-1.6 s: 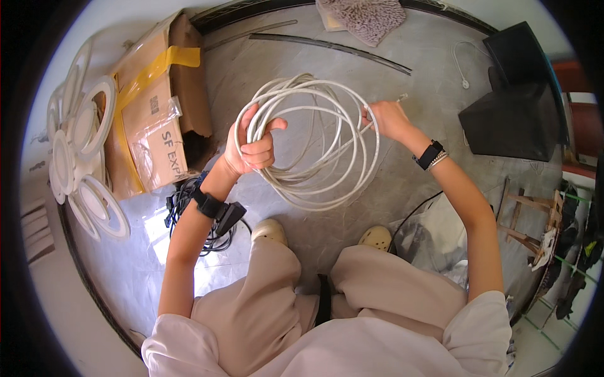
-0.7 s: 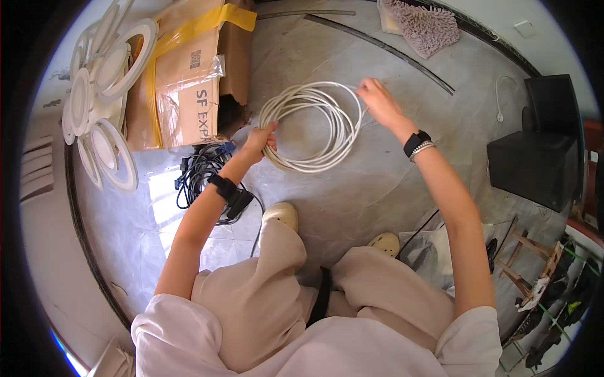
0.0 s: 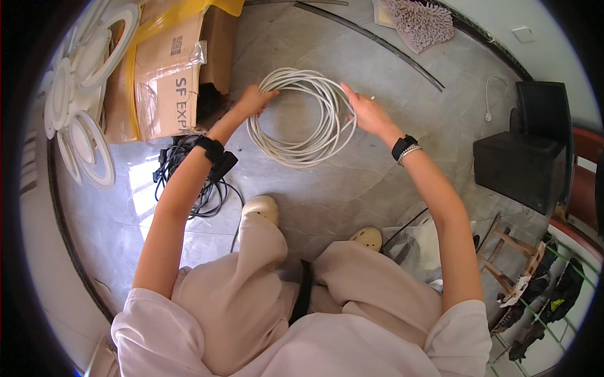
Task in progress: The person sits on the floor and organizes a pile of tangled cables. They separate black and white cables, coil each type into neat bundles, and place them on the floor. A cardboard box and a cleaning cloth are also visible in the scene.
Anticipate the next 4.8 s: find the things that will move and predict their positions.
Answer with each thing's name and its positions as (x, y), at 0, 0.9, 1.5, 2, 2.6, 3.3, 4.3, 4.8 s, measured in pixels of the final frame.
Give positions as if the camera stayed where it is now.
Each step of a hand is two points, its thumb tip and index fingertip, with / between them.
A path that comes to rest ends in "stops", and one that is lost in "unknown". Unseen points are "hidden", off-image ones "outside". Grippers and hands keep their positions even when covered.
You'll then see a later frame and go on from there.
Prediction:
coiled white cable: (301, 117) (306, 124) (306, 126) (305, 134) (304, 136) (306, 136) (294, 127) (295, 134)
left hand: (278, 93)/(267, 103) (289, 92)/(283, 91) (285, 100)/(276, 100) (290, 104)/(284, 105) (290, 105)/(282, 100) (289, 104)/(281, 98) (315, 114)/(333, 91) (324, 113)/(336, 100)
right hand: (353, 116)/(345, 85) (362, 136)/(371, 130) (357, 167)/(355, 177) (355, 123)/(354, 127) (347, 128)/(348, 128) (345, 128)/(342, 122) (335, 121)/(340, 101) (337, 123)/(341, 101)

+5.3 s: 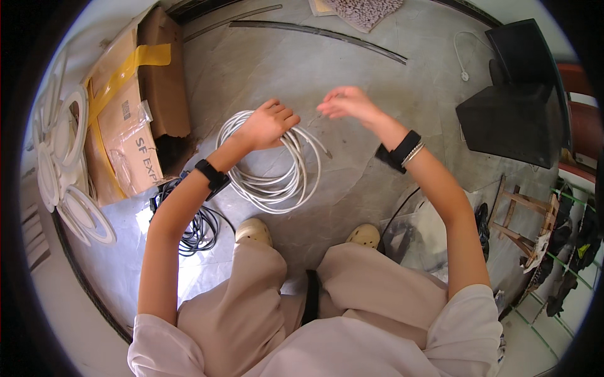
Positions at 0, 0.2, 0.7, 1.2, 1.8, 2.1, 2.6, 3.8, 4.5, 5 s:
coiled white cable: (268, 162) (264, 165) (254, 182) (242, 186) (260, 176) (255, 175) (253, 160) (267, 92) (236, 55) (241, 55)
long dark strip: (323, 32) (323, 32) (320, 31) (300, 22) (265, 4) (260, 2) (270, 21) stops
mauve shaggy cleaning cloth: (360, 9) (360, 9) (360, 9) (360, 9) (360, 9) (360, 9) outside (473, 55) (395, 115) (396, 120)
left hand: (281, 135)/(294, 121) (276, 138)/(289, 126) (278, 178)/(284, 172) (275, 175)/(281, 169) (254, 181)/(264, 175) (252, 180)/(262, 173) (244, 173)/(254, 151) (229, 91)/(228, 98) (215, 80)/(221, 85) (228, 82)/(236, 82)
right hand: (326, 104)/(324, 101) (378, 69)/(383, 58) (399, 68)/(402, 60) (388, 55)/(389, 54) (343, 2)/(344, 3) outside (360, 32)/(366, 18) (504, 39)/(508, 40) (378, 151)/(378, 148) (388, 119)/(389, 117)

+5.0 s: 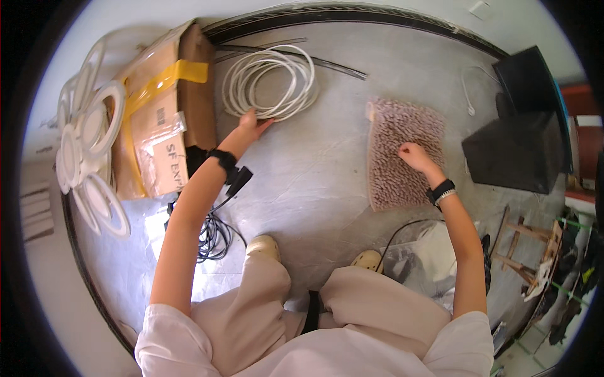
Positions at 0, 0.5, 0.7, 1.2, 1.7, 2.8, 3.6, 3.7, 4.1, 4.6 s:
coiled white cable: (269, 84) (255, 76) (256, 78) (256, 78) (260, 78) (264, 78) (263, 81) (263, 82) (272, 87) (293, 104)
left hand: (254, 106)/(261, 107) (243, 94)/(247, 98) (251, 89)/(251, 94) (264, 122)/(270, 126) (272, 198)/(287, 197) (269, 105)/(268, 94) (271, 110)/(269, 99) (270, 111)/(269, 100) (271, 120)/(269, 113) (271, 137)/(274, 132)
right hand: (398, 153)/(399, 151) (404, 152)/(403, 152) (404, 151)/(404, 150) (365, 135)/(363, 120) (302, 197)/(293, 188) (365, 108)/(355, 113) (363, 78)/(360, 80) (363, 78)/(360, 80) (351, 79)/(349, 80) (319, 108)/(312, 116)

